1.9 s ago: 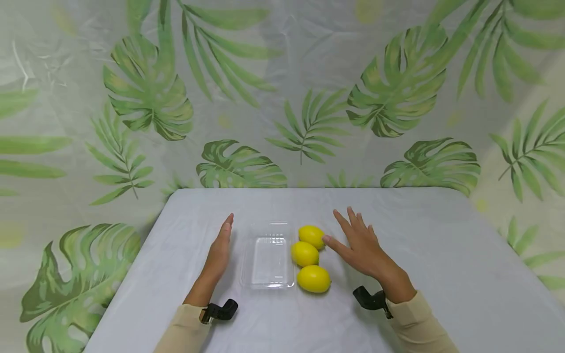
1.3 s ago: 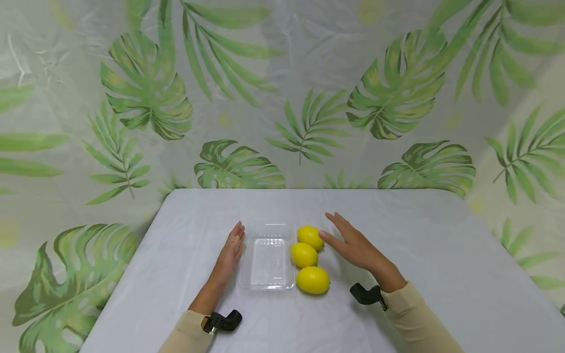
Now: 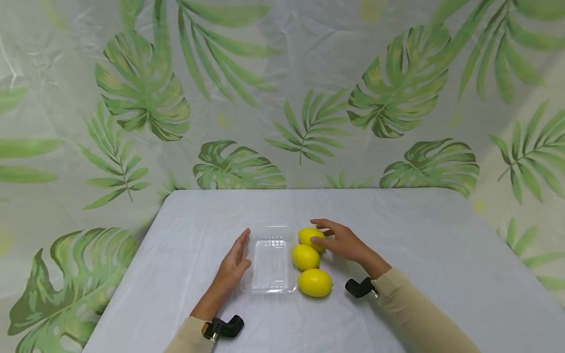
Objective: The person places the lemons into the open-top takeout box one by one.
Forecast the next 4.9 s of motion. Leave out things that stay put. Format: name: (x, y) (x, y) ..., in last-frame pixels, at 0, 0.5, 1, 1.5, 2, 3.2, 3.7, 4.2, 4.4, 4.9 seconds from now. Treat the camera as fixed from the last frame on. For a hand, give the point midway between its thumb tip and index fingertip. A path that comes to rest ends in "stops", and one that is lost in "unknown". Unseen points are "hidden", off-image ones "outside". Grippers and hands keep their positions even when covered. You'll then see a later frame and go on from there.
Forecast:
yellow lemon: (312, 239) (311, 238) (311, 239) (314, 235) (317, 231) (309, 225) (292, 233) (273, 252) (270, 265) (266, 277)
right hand: (314, 229) (311, 231) (309, 231) (312, 228) (315, 224) (306, 218) (290, 229) (272, 249) (267, 261) (263, 274)

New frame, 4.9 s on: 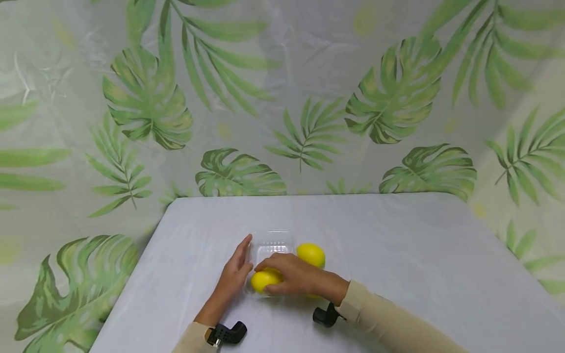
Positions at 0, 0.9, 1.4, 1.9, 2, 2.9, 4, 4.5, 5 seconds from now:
right hand: (264, 279) (262, 281) (261, 282) (266, 280) (268, 278) (293, 269) (313, 272) (316, 278) (314, 283)

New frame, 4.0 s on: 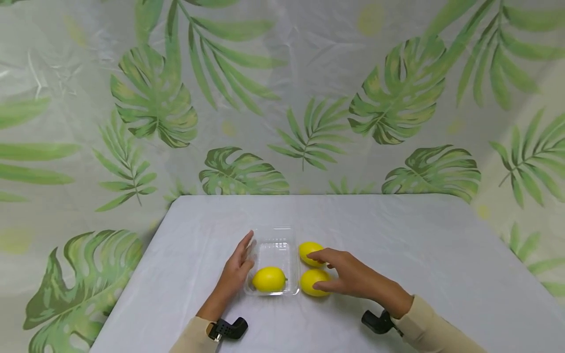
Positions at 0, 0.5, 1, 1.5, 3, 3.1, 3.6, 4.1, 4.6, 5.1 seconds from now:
yellow lemon: (315, 282) (315, 282) (316, 282) (316, 282) (317, 268) (315, 268) (303, 259) (294, 254) (284, 253) (274, 252)
right hand: (314, 271) (317, 276) (316, 282) (316, 280) (318, 268) (317, 266) (306, 258) (296, 253) (286, 251) (275, 251)

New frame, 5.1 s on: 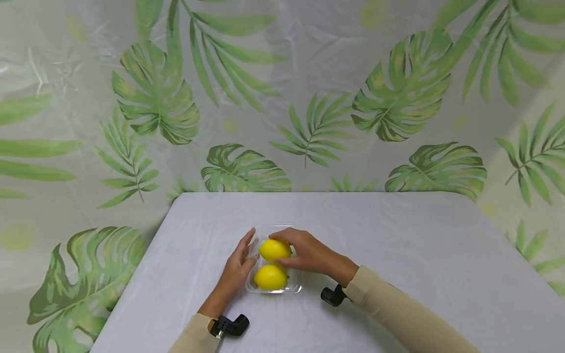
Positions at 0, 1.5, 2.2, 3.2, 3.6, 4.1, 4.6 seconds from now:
right hand: (277, 249) (271, 251) (273, 249) (306, 238) (311, 243) (311, 248) (313, 249)

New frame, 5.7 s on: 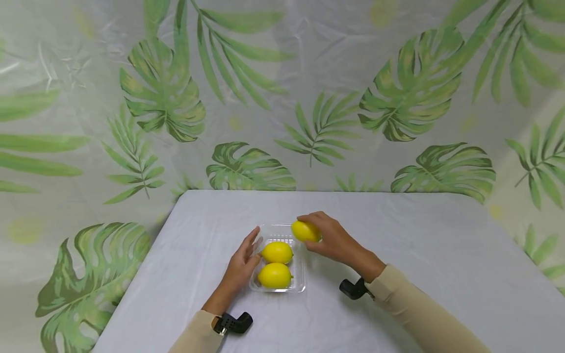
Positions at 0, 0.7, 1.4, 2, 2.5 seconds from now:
yellow lemon: (305, 231) (293, 233) (296, 236) stops
clear plastic takeout box: (279, 259) (283, 259) (290, 262) stops
left hand: (263, 240) (267, 239) (274, 242) stops
right hand: (305, 229) (293, 232) (296, 235) (301, 235) (311, 230)

